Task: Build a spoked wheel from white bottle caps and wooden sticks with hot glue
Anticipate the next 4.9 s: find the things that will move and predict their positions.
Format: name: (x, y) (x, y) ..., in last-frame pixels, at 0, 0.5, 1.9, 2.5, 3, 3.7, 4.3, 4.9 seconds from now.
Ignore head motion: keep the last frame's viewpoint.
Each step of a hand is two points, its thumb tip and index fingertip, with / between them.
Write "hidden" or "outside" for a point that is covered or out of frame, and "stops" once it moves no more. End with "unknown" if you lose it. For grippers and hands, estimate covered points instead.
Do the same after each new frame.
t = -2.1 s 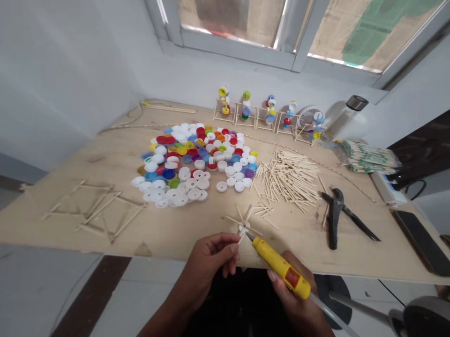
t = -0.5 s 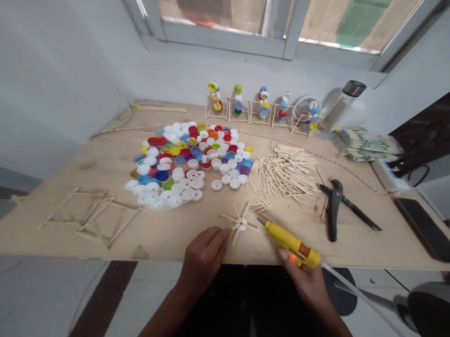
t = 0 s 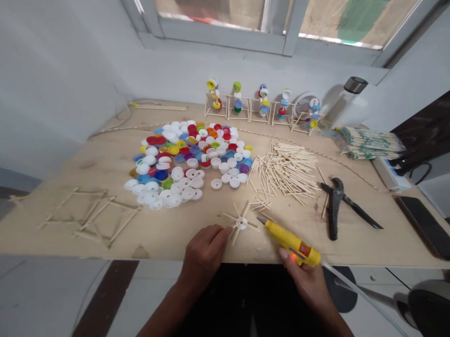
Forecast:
yellow hot glue gun: (292, 242) (291, 242) (292, 243) (307, 236) (314, 236) (315, 236) (293, 247) (269, 259)
spoked wheel of white cap and sticks: (242, 223) (242, 223) (235, 214) stops
short wooden stick: (233, 229) (234, 229) (227, 221) (225, 222) (224, 222) (224, 222) hidden hidden
left hand: (226, 237)/(232, 233) (226, 237)/(232, 235) (223, 229)/(221, 231) (262, 212)/(261, 215) (274, 219)/(271, 222) (226, 242)/(229, 244) (225, 232)/(220, 233) (228, 239)/(227, 238)

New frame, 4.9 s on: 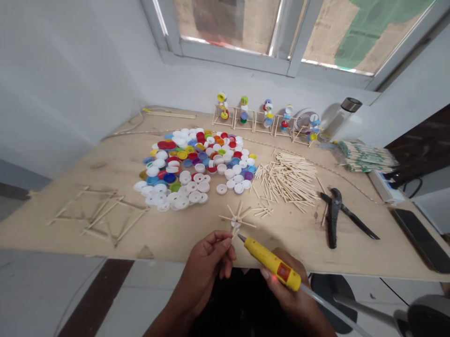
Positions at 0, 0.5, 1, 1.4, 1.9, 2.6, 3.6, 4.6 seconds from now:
yellow hot glue gun: (271, 262) (272, 262) (272, 261) (276, 256) (288, 248) stops
short wooden stick: (233, 235) (234, 236) (234, 235) (233, 237) (226, 227) (230, 226) stops
left hand: (235, 240)/(232, 240) (234, 241)/(232, 240) (235, 239)/(233, 240) (233, 240)/(231, 241) (224, 234)/(226, 232) (229, 232)/(231, 228) (228, 230)/(229, 228) (230, 231)/(232, 234)
right hand: (264, 270)/(272, 280) (264, 269)/(272, 280) (264, 267)/(273, 279) (267, 263)/(273, 275) (278, 256)/(277, 248) (278, 257)/(276, 255) stops

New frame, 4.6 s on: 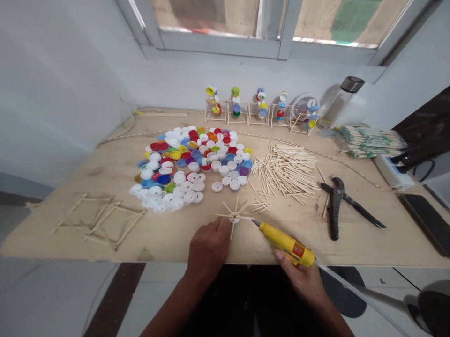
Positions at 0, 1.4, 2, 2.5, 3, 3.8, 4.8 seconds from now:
yellow hot glue gun: (285, 243) (286, 243) (287, 244) (292, 243) (301, 240) (314, 235) (307, 241)
left hand: (226, 228)/(229, 231) (223, 235)/(224, 234) (220, 234)/(222, 232) (217, 233)/(220, 232) (219, 233)/(220, 228) (262, 204)/(261, 210) (218, 238)/(222, 237)
right hand: (276, 252)/(274, 250) (276, 252)/(275, 250) (278, 252)/(275, 249) (282, 250)/(280, 244) unknown

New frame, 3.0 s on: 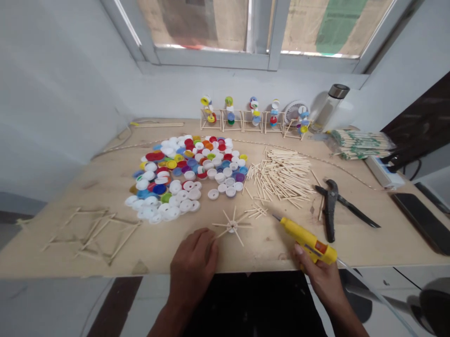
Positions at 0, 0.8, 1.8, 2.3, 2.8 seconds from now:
yellow hot glue gun: (297, 244) (310, 238) (303, 244) (268, 260) (264, 260)
left hand: (215, 241)/(217, 237) (259, 210)/(258, 215) (214, 246)/(218, 245) (218, 245)/(218, 247) (220, 245)/(221, 248)

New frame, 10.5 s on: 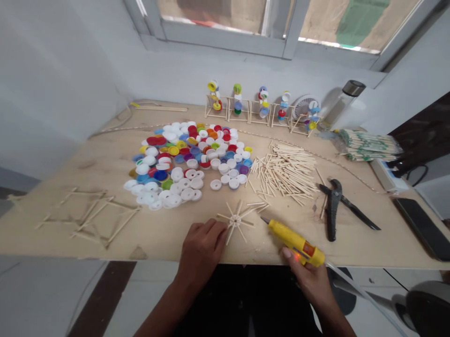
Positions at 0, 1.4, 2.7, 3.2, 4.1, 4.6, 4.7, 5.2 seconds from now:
left hand: (224, 230)/(226, 235) (223, 231)/(226, 235) (222, 229)/(226, 236) (223, 227)/(227, 232) (220, 228)/(224, 231) (242, 246)/(239, 219) (242, 245)/(238, 219) (235, 241)/(237, 220)

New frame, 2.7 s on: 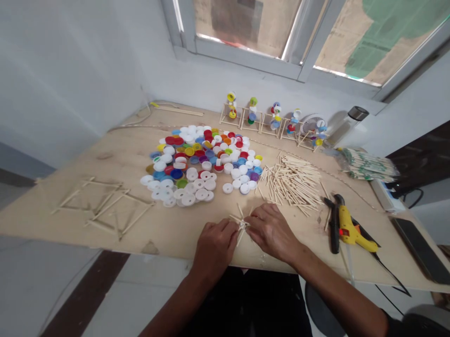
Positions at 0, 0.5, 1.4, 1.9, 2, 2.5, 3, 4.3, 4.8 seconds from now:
left hand: (235, 231)/(238, 238) (235, 229)/(238, 235) (234, 229)/(236, 233) (253, 249)/(251, 223) (252, 248)/(250, 223) (246, 244)/(249, 223) (236, 243)/(242, 226) (232, 243)/(235, 240) (232, 241)/(234, 239)
right hand: (248, 228)/(245, 226) (246, 228)/(243, 226) (250, 226)/(247, 224) (272, 224)/(266, 222) (273, 225)/(267, 223) (275, 224)/(269, 223) (305, 225)/(298, 220) (354, 242)/(351, 237) (339, 240)/(334, 233)

